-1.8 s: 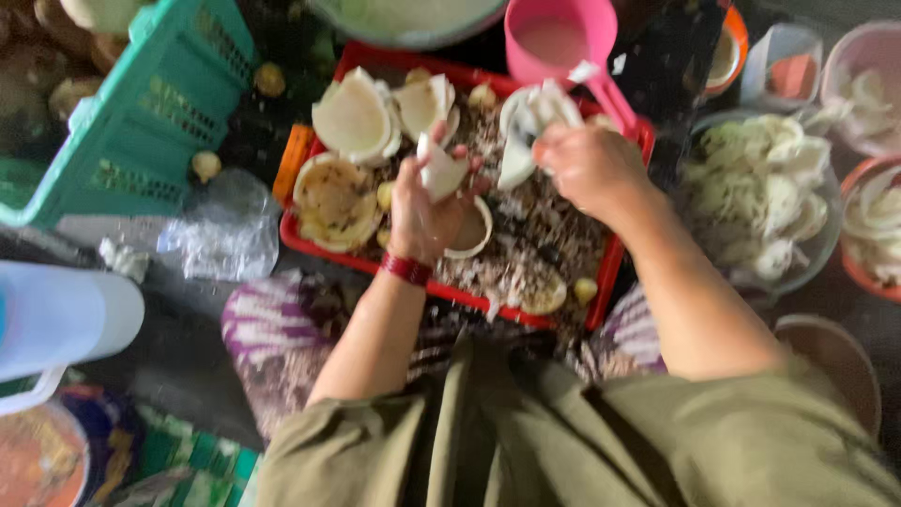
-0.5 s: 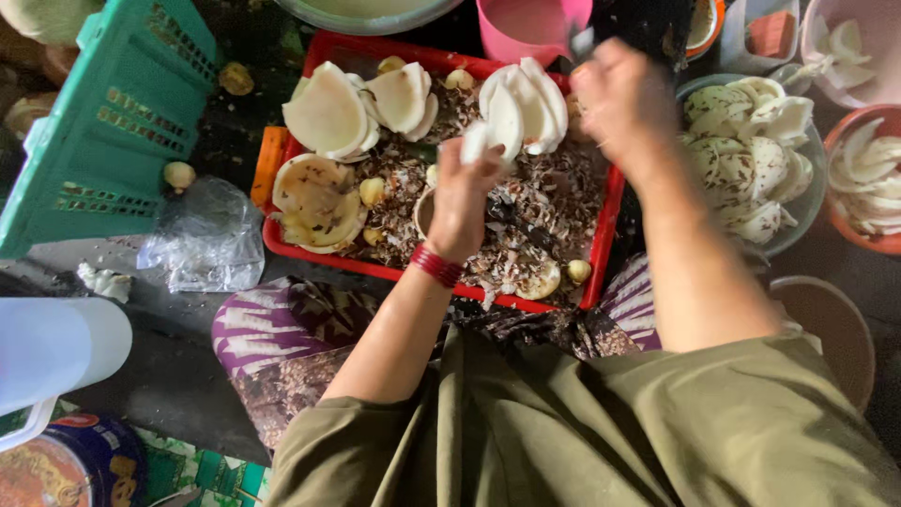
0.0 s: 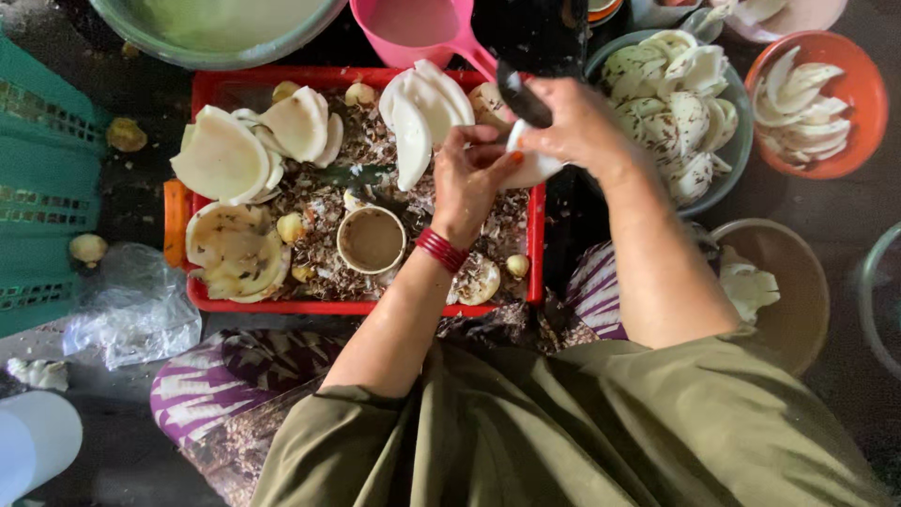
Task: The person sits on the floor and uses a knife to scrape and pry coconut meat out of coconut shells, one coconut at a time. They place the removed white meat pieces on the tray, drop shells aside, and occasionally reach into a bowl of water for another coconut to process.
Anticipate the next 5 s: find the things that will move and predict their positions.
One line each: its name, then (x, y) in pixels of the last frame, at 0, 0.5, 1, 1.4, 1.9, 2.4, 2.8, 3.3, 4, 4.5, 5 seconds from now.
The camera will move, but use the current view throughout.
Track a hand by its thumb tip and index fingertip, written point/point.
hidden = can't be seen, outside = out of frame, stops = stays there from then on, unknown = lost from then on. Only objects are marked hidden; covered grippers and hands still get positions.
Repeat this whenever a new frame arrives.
long-handled knife: (522, 97) (512, 85) (782, 146) (806, 171) (505, 149) (525, 133) (515, 168) (504, 134) (566, 118) (520, 118) (506, 136)
small white coconut meat piece: (529, 158) (498, 137) (734, 190) hidden hidden hidden hidden hidden hidden hidden hidden
long white coconut meat wedge: (410, 144) (410, 144) (407, 116) (378, 98) (344, 133) (354, 153) (350, 140) (357, 133) (306, 143) (364, 161) (360, 167)
left hand: (518, 153)/(494, 134) (487, 141)/(480, 152) (442, 147)/(393, 116) (357, 104)/(366, 87) (316, 142)/(355, 130) (320, 150)/(361, 134) (315, 140)/(352, 124) (309, 138)/(342, 119) (346, 154)/(231, 113) (327, 151)/(368, 149) (330, 157)/(372, 152)
right hand: (521, 143)/(517, 111) (497, 120)/(511, 90) (762, 159)/(789, 152) (785, 179)/(805, 180) (368, 144)/(375, 140) (394, 140)/(396, 142) (392, 147)/(391, 146) (392, 130)/(390, 130) (449, 113)/(439, 100) (390, 152)/(410, 147) (395, 156)/(420, 162)

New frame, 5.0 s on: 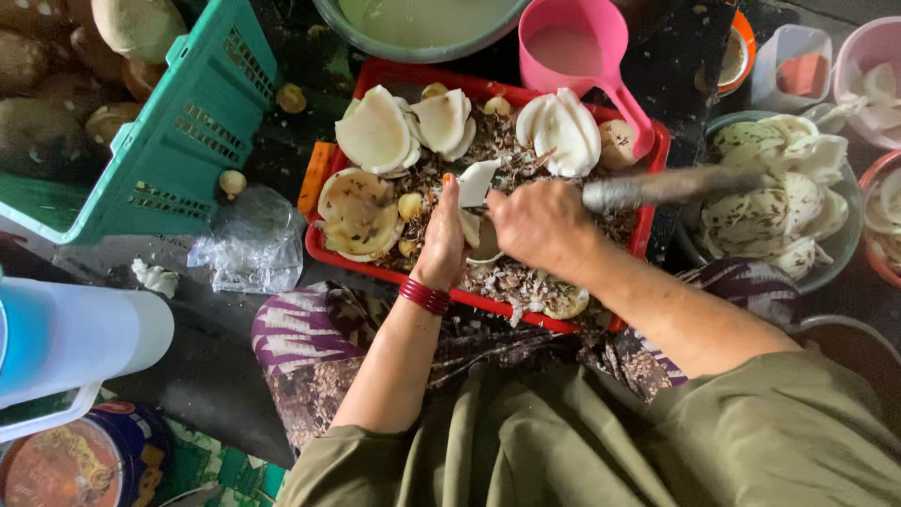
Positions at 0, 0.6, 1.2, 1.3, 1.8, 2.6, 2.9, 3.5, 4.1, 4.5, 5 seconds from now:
long-handled knife: (619, 193) (626, 180) (615, 209) (613, 208) (726, 260) (678, 232) (647, 249) (534, 172) (695, 150) (798, 340) (871, 474)
long white coconut meat wedge: (474, 190) (480, 191) (484, 189) (477, 187) (444, 196) (459, 187) (470, 204) (507, 238) (577, 160) (824, 251) hidden
left hand: (450, 175)/(484, 180) (451, 176)/(486, 191) (457, 181)/(486, 184) (449, 177)/(477, 176) (416, 183)/(447, 184) (439, 190)/(459, 172) (470, 212)/(475, 185) (512, 231)/(504, 199) (543, 194)/(562, 182) (525, 190)/(517, 163) (541, 139)/(529, 143)
right hand: (508, 187)/(528, 198) (493, 192)/(517, 197) (493, 224)/(508, 226) (491, 231)/(501, 226) outside/(712, 491) (553, 205)/(564, 187) (525, 215)/(533, 202) (504, 198)/(506, 174) (630, 159)/(631, 152) (875, 259)/(887, 259) (896, 348)/(871, 366)

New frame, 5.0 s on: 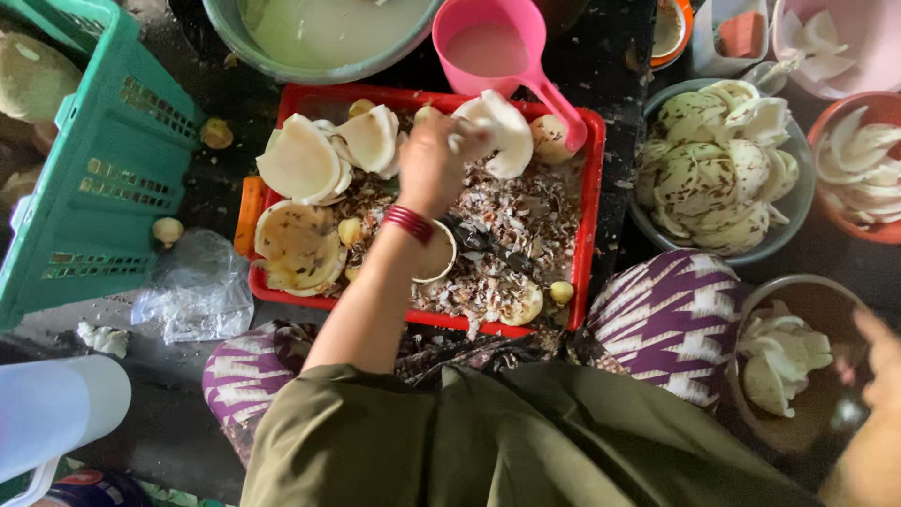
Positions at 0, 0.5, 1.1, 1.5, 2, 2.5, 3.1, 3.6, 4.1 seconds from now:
long-handled knife: (847, 413) (605, 270) (621, 215) (573, 203) (569, 179) (556, 226) (578, 208) (638, 48) (881, 281)
oval white coconut meat piece: (474, 127) (385, 181) (343, 150) (369, 179) (368, 182) (358, 177) (344, 169) (603, 132) hidden
large curved coconut meat piece: (505, 135) (505, 135) (505, 135) (505, 135) (505, 135) (505, 135) (505, 135) (505, 135) (481, 123)
left hand: (483, 131)/(474, 136) (339, 155)/(385, 136) (340, 168)/(388, 140) (378, 170)/(414, 149) (375, 167)/(412, 144) (376, 169)/(396, 144) (332, 160)/(381, 137) (542, 169)/(508, 138) (505, 148)/(486, 139)
right hand: (857, 288)/(837, 308) (613, 288)/(611, 286) (492, 198)/(500, 196) (460, 175)/(466, 169) (445, 186)/(454, 192) (463, 199)/(438, 185) (465, 211)/(478, 202) (640, 118)/(653, 65) (826, 290)/(852, 287)

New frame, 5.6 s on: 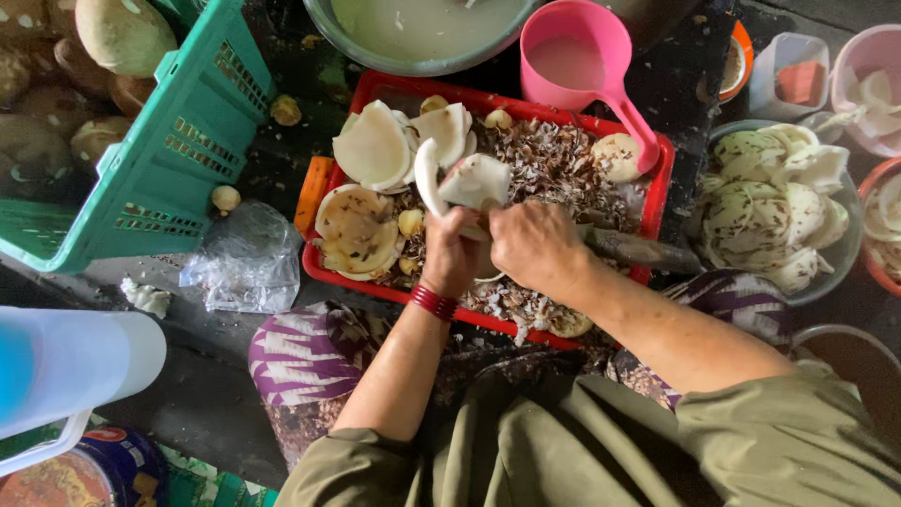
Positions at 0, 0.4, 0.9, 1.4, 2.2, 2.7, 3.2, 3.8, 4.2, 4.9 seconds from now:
long-handled knife: (602, 242) (609, 233) (637, 218) (611, 230) (608, 268) (532, 237) (624, 220) (633, 205) (620, 219) (581, 246)
large curved coconut meat piece: (462, 183) (465, 179) (481, 189) (466, 180) (460, 172) (449, 171) (481, 193) (464, 188) (472, 180) (455, 189)
left hand: (472, 213)/(470, 163) (487, 233)/(469, 168) (481, 230)/(467, 174) (461, 207)/(460, 166) (447, 201)/(429, 146) (435, 197)/(443, 168) (481, 208)/(467, 166) (449, 195)/(448, 159) (462, 193)/(456, 158) (412, 180)/(451, 157)
right hand: (513, 211)/(517, 221) (509, 211)/(510, 211) (522, 197)/(530, 198) (511, 219)/(523, 226) (490, 233)/(486, 230) (493, 206)/(488, 218) (528, 211)/(535, 209) (522, 212)/(527, 221) (531, 200)/(535, 201) (477, 223)/(488, 230)

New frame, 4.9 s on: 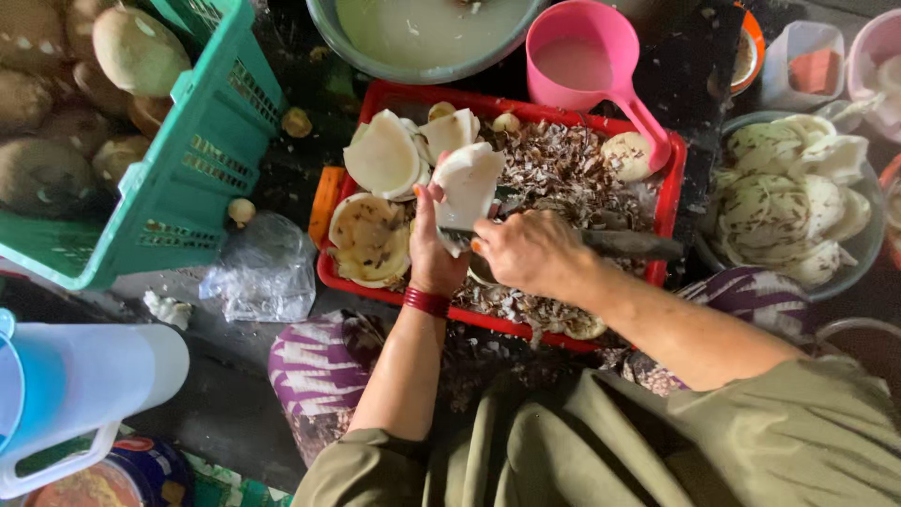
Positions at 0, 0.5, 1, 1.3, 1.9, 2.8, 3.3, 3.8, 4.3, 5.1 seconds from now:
long-handled knife: (594, 242) (630, 200) (596, 256) (551, 222) (603, 239) (608, 173) stops
large curved coconut meat piece: (465, 190) (473, 187) (465, 199) (476, 177) (488, 183) (478, 174) (445, 155) (431, 94) (417, 38) (888, 296)
broken white coconut meat piece: hidden hidden hidden hidden hidden hidden (547, 136) (512, 81) (477, 27) hidden
left hand: (421, 183)/(460, 158) (437, 190)/(451, 163) (431, 194)/(451, 170) (471, 204)/(465, 171) (459, 212)/(444, 171) (462, 196)/(451, 164) (429, 161)/(447, 132) (435, 96)/(432, 94) (401, 40)/(375, 20) (449, 163)/(434, 138)
right hand: (487, 223)/(499, 229) (513, 193)/(524, 199) (508, 228)/(509, 227) (503, 184)/(507, 117) (509, 205)/(511, 198) (512, 173)/(511, 120) (538, 154)/(516, 126) (486, 83)/(484, 69) (492, 11)/(503, 7) (879, 287)/(871, 275)

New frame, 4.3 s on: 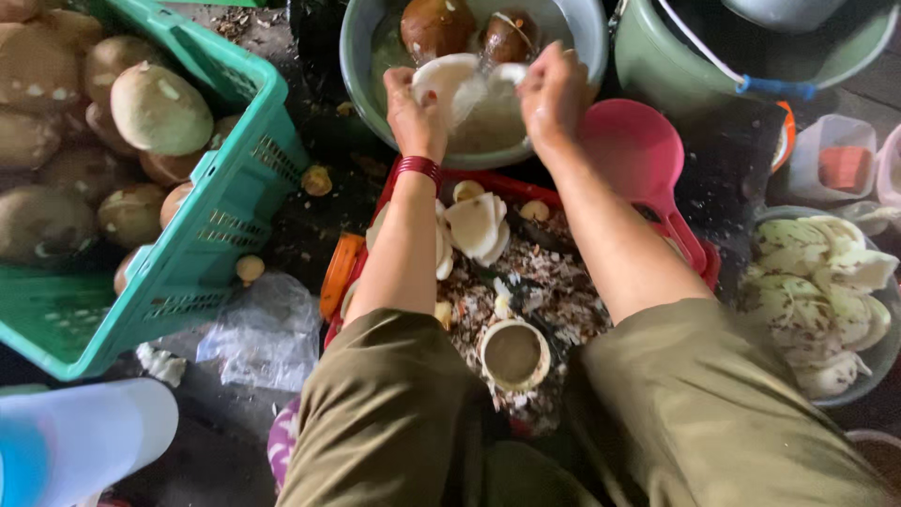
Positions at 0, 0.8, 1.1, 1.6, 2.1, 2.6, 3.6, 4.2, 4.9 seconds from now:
large curved coconut meat piece: (446, 85) (890, 392) (823, 468) hidden hidden hidden hidden hidden hidden
pale whole coconut: (160, 110) (160, 110) (160, 110) (160, 110) (160, 110) (160, 110) (278, 4) (405, 25) (405, 25)
grey-brown whole coconut: (42, 225) (42, 225) (42, 225) (42, 225) (42, 225) (42, 225) outside (288, 44) hidden
tan whole coconut: (177, 206) (177, 206) (177, 206) (177, 206) (177, 206) (177, 206) (177, 206) (177, 206) (261, 175)
brown whole coconut: (128, 270) (128, 270) (128, 270) (128, 270) (128, 270) (128, 270) (128, 270) (128, 270) (215, 224)
left hand: (429, 84)/(405, 63) (467, 214)/(454, 188) (380, 231)/(369, 212) (383, 247)/(375, 232) (412, 240)/(405, 227) (389, 211)/(390, 204) (106, 106)/outside (335, 49)/(293, 49) (251, 200)/(218, 194)
right hand: (525, 68)/(537, 66) (880, 378)/(872, 362) outside (614, 210)/(597, 193) (563, 306)/(568, 288) (578, 289)/(583, 278) (312, 50)/outside (472, 32)/outside (279, 196)/(236, 147)

